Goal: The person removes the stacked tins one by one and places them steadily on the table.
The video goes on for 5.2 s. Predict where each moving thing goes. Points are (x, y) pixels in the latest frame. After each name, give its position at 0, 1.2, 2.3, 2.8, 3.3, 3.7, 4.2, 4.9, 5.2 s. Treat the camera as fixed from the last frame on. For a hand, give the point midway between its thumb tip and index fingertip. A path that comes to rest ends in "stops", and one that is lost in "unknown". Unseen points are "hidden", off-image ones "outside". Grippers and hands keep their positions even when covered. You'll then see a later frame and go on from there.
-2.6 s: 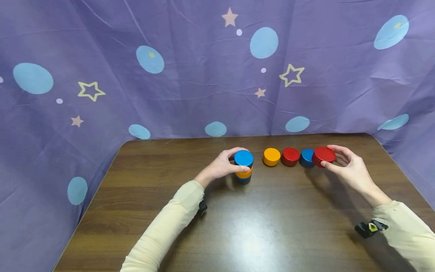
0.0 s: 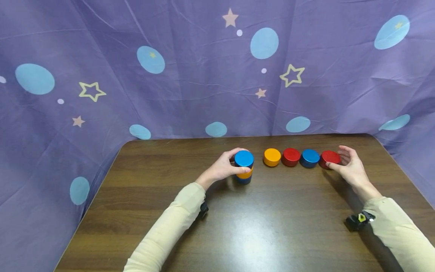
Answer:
blue round tin: (244, 160) (244, 160) (244, 160) (244, 160) (244, 160) (244, 161) (245, 161) (250, 161) (257, 161)
left hand: (244, 161) (243, 164) (242, 167) stops
right hand: (329, 154) (302, 161) (272, 169) (256, 165) (243, 160) (238, 160) (239, 160) (243, 161) (250, 160)

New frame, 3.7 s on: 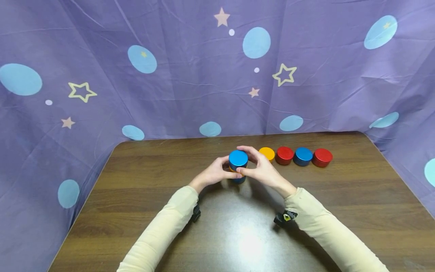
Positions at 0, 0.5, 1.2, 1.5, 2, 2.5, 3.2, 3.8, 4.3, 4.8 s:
blue round tin: (238, 160) (239, 160) (244, 161) (251, 160) (266, 159) (281, 159) (304, 158) (322, 151) (334, 148) (345, 148)
right hand: (232, 159) (233, 159) (237, 160) (244, 160) (259, 158) (275, 156) (298, 154) (316, 147) (329, 145) (339, 145)

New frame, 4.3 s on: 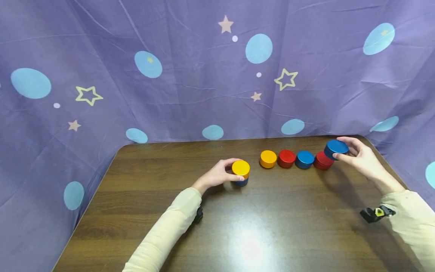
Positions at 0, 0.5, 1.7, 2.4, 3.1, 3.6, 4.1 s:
blue round tin: (336, 150) (346, 150) (344, 161) stops
right hand: (330, 147) (340, 147) (335, 158) (344, 151) (321, 152) (299, 160) (277, 167)

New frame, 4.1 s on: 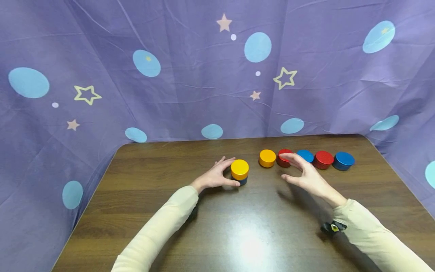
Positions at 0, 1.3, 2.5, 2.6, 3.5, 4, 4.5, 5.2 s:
yellow round tin: (239, 169) (239, 169) (243, 169) (244, 168) (263, 168) (275, 171) (288, 171) (293, 173)
right hand: (276, 166) (243, 166) (238, 168) (239, 168) (258, 167) (270, 169) (282, 168) (286, 170)

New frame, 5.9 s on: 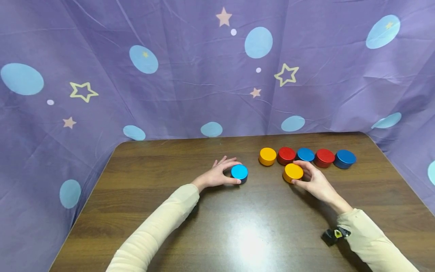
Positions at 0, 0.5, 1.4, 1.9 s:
blue round tin: (239, 174) (239, 174) (243, 175) (256, 173)
right hand: (287, 171) (294, 170) (307, 175) (318, 179)

